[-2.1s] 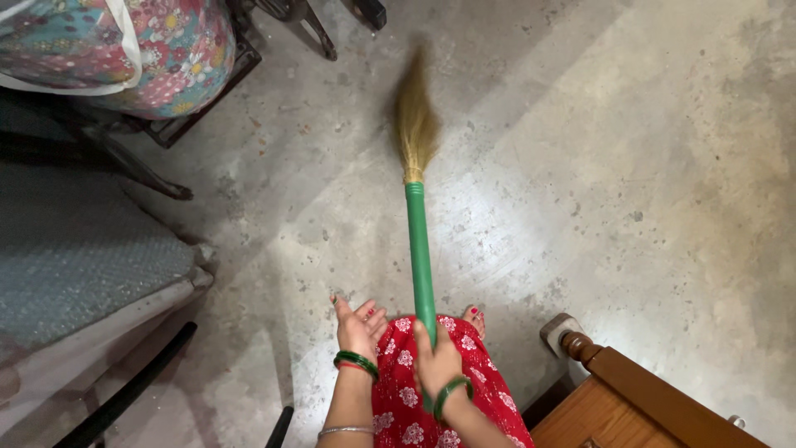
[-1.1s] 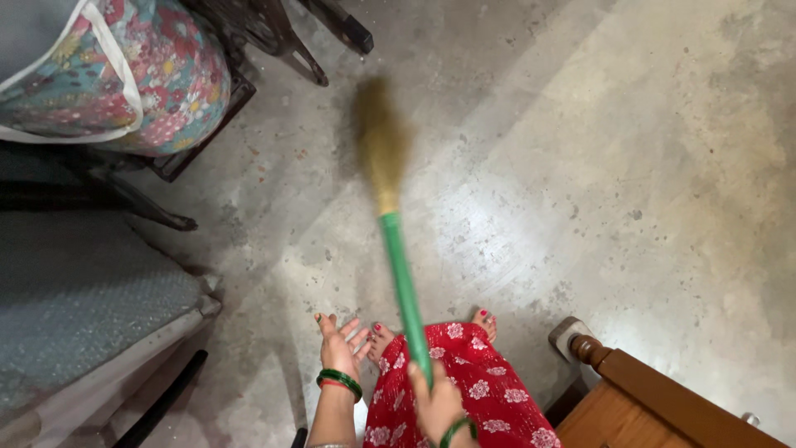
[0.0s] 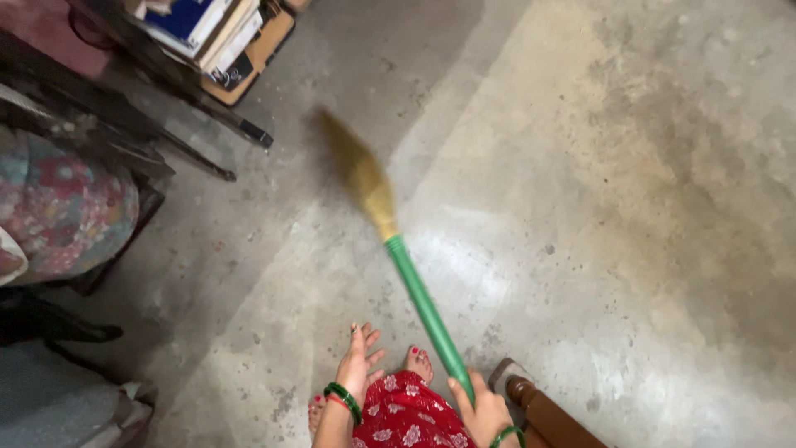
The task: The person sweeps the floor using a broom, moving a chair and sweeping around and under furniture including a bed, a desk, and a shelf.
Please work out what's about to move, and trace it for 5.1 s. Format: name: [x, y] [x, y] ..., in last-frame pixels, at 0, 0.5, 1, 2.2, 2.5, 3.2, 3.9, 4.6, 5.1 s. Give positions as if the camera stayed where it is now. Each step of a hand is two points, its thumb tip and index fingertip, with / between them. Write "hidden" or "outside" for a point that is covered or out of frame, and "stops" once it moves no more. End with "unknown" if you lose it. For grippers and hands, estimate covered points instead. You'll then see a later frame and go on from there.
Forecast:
grass broom with green handle: [397, 250] [272, 203] [426, 199] [384, 122] [338, 88] [362, 6] [404, 80] [565, 22] outside
left hand: [354, 323]/[367, 322] [311, 297]/[334, 299] [310, 248]/[327, 260] [383, 148]/[388, 169] [362, 142]/[374, 162] [356, 84]/[358, 98] [398, 92]/[406, 127] [429, 61]/[418, 90] [459, 26]/[448, 60]
right hand: [453, 378]/[464, 364] [326, 283]/[334, 287] [423, 303]/[435, 306] [446, 189]/[452, 185] [398, 150]/[404, 146] [376, 84]/[382, 92] [424, 170]/[432, 174] [526, 79]/[508, 95] [574, 54]/[547, 65]

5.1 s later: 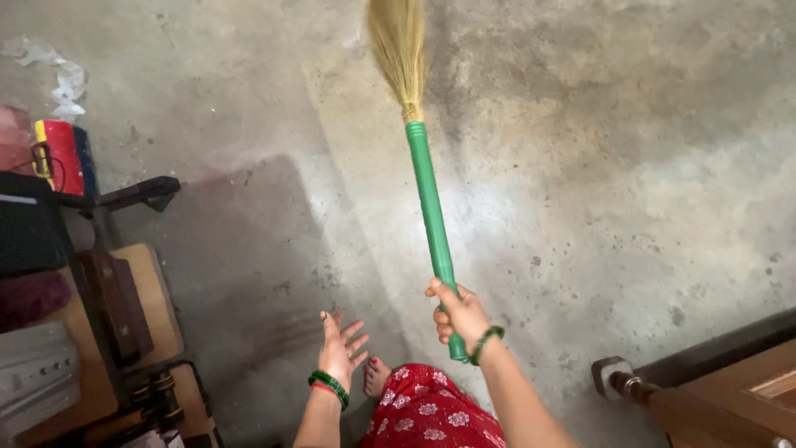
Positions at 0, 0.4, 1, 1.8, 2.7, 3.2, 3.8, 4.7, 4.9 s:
grass broom with green handle: [418, 139] [459, 186] [605, 395] [529, 343] [423, 376] [385, 228] [513, 298] [593, 275] [535, 238]
left hand: [325, 316]/[339, 313] [380, 341]/[387, 341] [478, 407]/[480, 409] [424, 371]/[426, 376] [341, 366]/[344, 369] [334, 349]/[344, 352] [422, 353]/[436, 359] [526, 332]/[530, 345] [510, 322]/[522, 342]
right hand: [439, 281]/[425, 295] [486, 336]/[483, 347] outside outside [418, 390]/[406, 417] [407, 344]/[393, 373] [478, 383]/[462, 404] [557, 350]/[536, 363] [536, 334]/[519, 353]

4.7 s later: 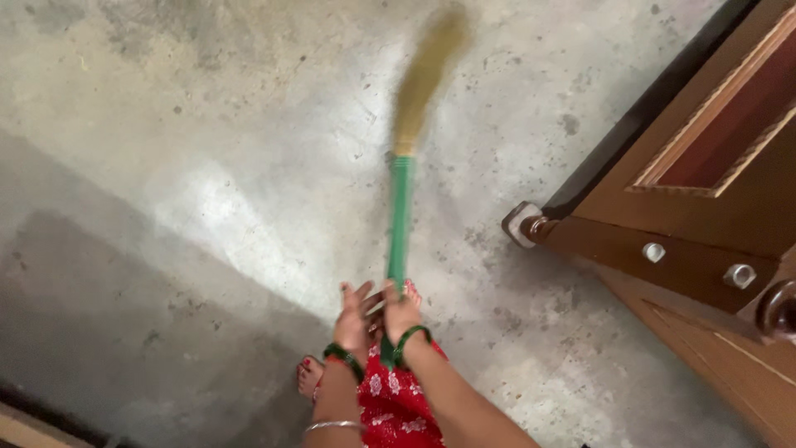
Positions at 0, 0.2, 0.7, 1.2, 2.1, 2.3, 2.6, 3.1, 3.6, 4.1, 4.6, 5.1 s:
grass broom with green handle: [403, 171] [296, 175] [559, 196] [415, 90] [578, 107] [562, 67] [616, 51] [528, 14] outside outside [262, 23] outside
left hand: [344, 287]/[373, 285] [318, 288]/[359, 290] [398, 215]/[413, 225] [355, 194]/[371, 208] [453, 132]/[453, 154] [459, 125]/[461, 149] [479, 107]/[477, 134] [474, 112]/[478, 136] [486, 81]/[481, 107] [457, 79]/[458, 103] [274, 110]/[297, 130] [119, 202]/[164, 209]
right hand: [394, 280]/[381, 304] [347, 288]/[344, 314] [494, 204]/[472, 209] [402, 208]/[414, 223] [497, 137]/[487, 148] [498, 131]/[492, 144] [537, 133]/[524, 145] [507, 119]/[502, 140] [557, 95]/[543, 117] [538, 56]/[540, 83] [330, 135]/[353, 142] [114, 144]/[162, 147]

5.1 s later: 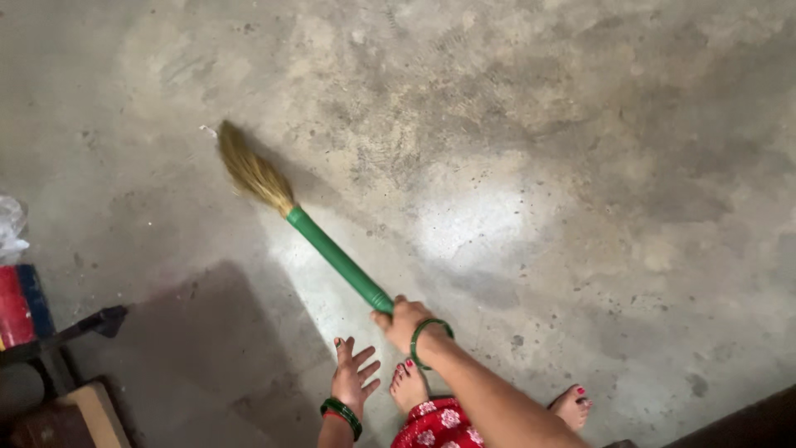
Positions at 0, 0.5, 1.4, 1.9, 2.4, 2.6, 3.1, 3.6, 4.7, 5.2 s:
grass broom with green handle: [302, 223] [317, 197] [385, 312] [344, 185] [295, 206] [304, 200] [434, 223] [383, 316] [580, 277] outside
left hand: [338, 337]/[349, 339] [360, 318]/[375, 314] [340, 364]/[362, 364] [315, 341]/[344, 336] [313, 333]/[342, 330] [315, 327]/[342, 327] [357, 316]/[379, 322] [356, 344]/[362, 353] [486, 347]/[484, 356] [631, 355]/[612, 365]
right hand: [376, 314]/[396, 319] [413, 311]/[441, 309] [396, 415]/[402, 411] [384, 307]/[396, 336] [368, 301]/[387, 321] [375, 320]/[389, 340] [465, 377]/[463, 401] [402, 414]/outside [520, 392]/[539, 400] [686, 410]/[684, 419]

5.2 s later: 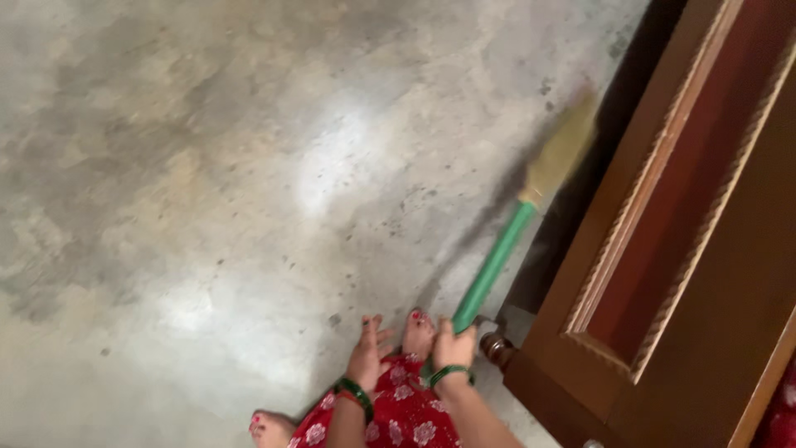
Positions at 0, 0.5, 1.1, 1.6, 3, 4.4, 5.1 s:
grass broom with green handle: [521, 215] [384, 135] [567, 83] [440, 7] outside outside outside
left hand: [363, 318]/[377, 317] [395, 251]/[403, 261] [394, 134]/[400, 160] [410, 119]/[414, 145] [520, 24]/outside stops
right hand: [441, 320]/[447, 326] [424, 277]/[434, 272] [485, 158]/[486, 168] [438, 146]/[449, 152] [573, 57]/[583, 62] outside outside

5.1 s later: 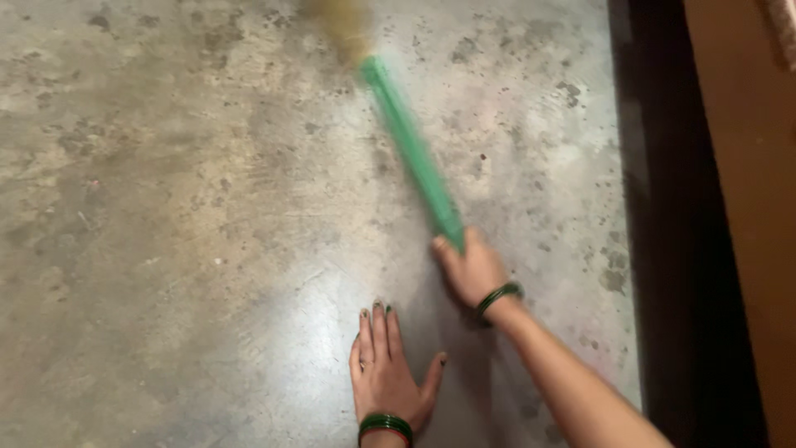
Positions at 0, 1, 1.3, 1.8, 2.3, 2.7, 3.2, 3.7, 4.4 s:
grass broom with green handle: [376, 73] [143, 234] [294, 163] [354, 228] [341, 212] [376, 268] [370, 380] outside outside
left hand: [440, 354]/[387, 308] [445, 361]/[383, 308] [443, 361]/[385, 309] [423, 351]/[386, 310] [441, 356]/[396, 304] [429, 363]/[390, 312] outside outside unknown
right hand: [437, 242]/[459, 243] [353, 290]/[371, 269] [427, 295]/[449, 279] [440, 395]/[461, 374] [437, 395]/[456, 369] [430, 390]/[451, 372] outside outside unknown

